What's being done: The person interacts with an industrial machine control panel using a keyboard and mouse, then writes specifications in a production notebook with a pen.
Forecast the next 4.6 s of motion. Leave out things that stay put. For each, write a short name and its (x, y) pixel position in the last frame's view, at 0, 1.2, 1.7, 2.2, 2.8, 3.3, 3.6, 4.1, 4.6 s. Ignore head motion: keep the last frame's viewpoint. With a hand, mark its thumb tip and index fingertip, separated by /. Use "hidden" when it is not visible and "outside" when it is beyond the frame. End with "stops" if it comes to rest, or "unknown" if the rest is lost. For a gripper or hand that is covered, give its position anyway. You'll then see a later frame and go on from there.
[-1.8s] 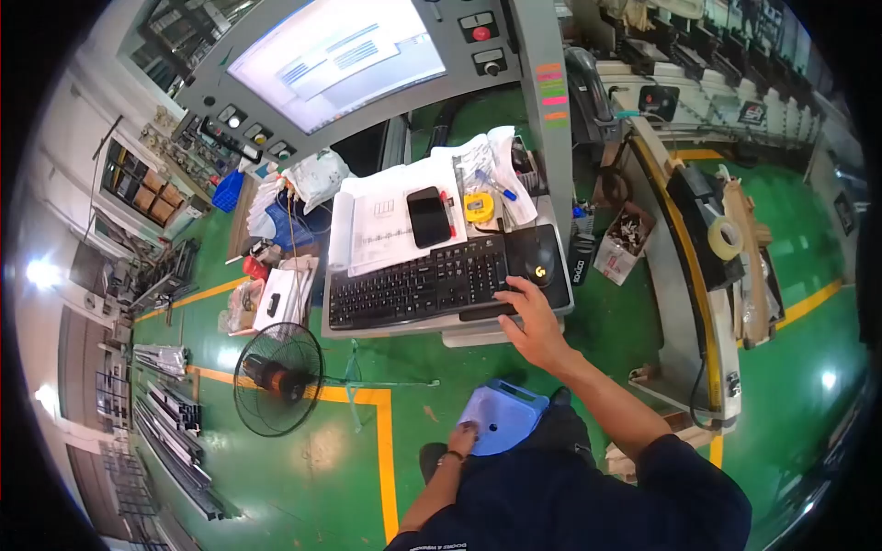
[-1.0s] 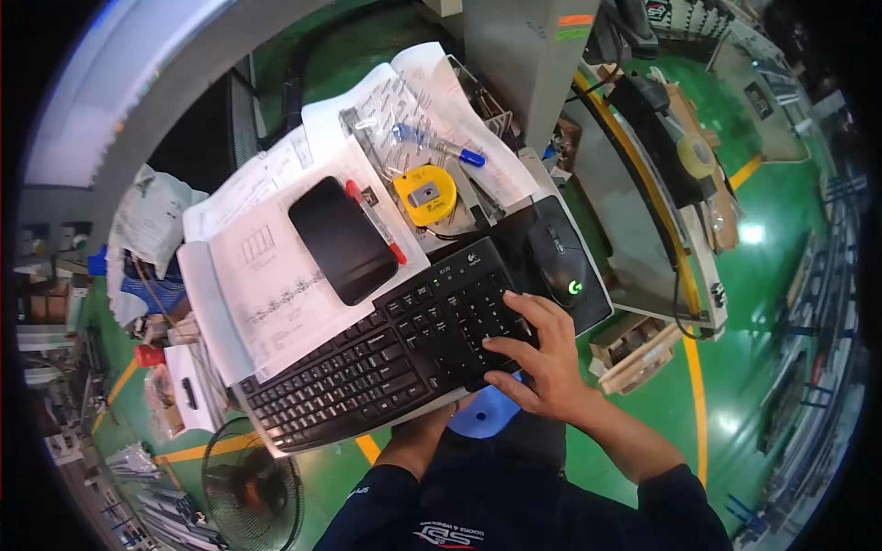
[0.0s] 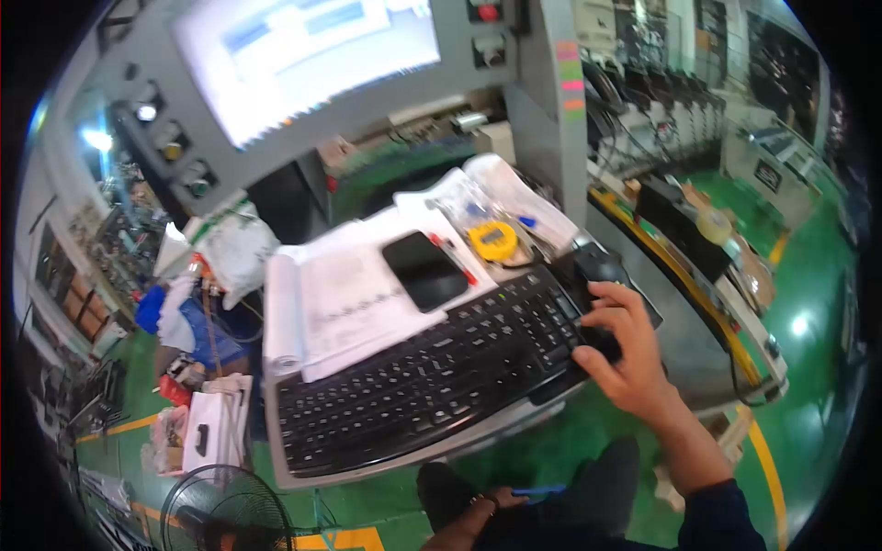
left hand: (531, 500)/(514, 496) (527, 477)/(514, 468) (526, 475)/(513, 468) (526, 474)/(515, 468) (526, 474)/(514, 467) (526, 473)/(513, 469) (525, 472)/(513, 469) (524, 475)/(512, 473) (527, 472)/(513, 465)
right hand: (577, 352)/(590, 322) (600, 297)/(594, 259) (602, 297)/(594, 260) (603, 290)/(602, 255) (603, 287)/(603, 255) (602, 288)/(601, 256) (604, 287)/(601, 256) (601, 290)/(600, 255) (592, 291)/(595, 256)

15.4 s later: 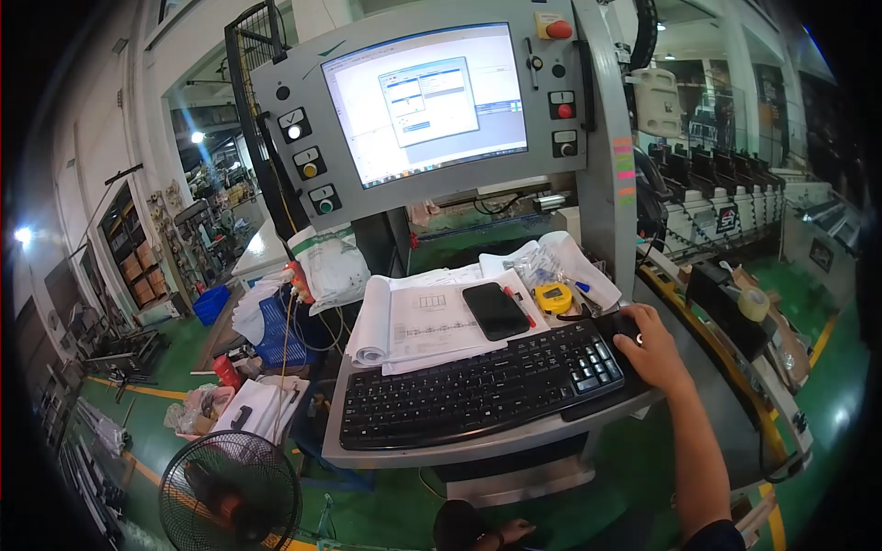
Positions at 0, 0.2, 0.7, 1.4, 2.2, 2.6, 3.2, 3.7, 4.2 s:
left hand: (542, 525)/(532, 518) (543, 524)/(532, 521) (544, 524)/(535, 525) (541, 518)/(532, 517) (527, 528)/(519, 517) (543, 524)/(531, 514) (528, 524)/(522, 519) stops

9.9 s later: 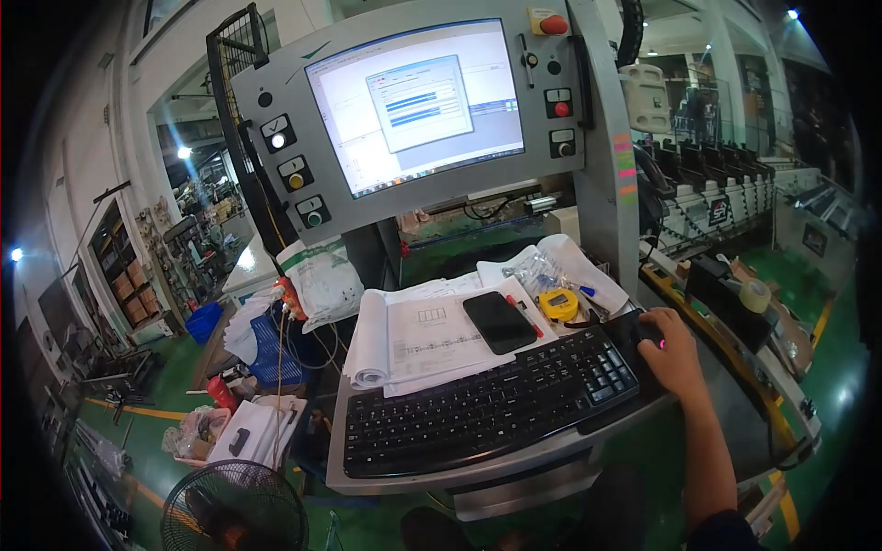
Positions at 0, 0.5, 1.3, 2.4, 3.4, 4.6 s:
right hand: (650, 342)/(647, 318) (649, 342)/(646, 317) (649, 342)/(647, 317) (640, 346)/(639, 317) (641, 357)/(638, 347) (604, 368)/(596, 364)

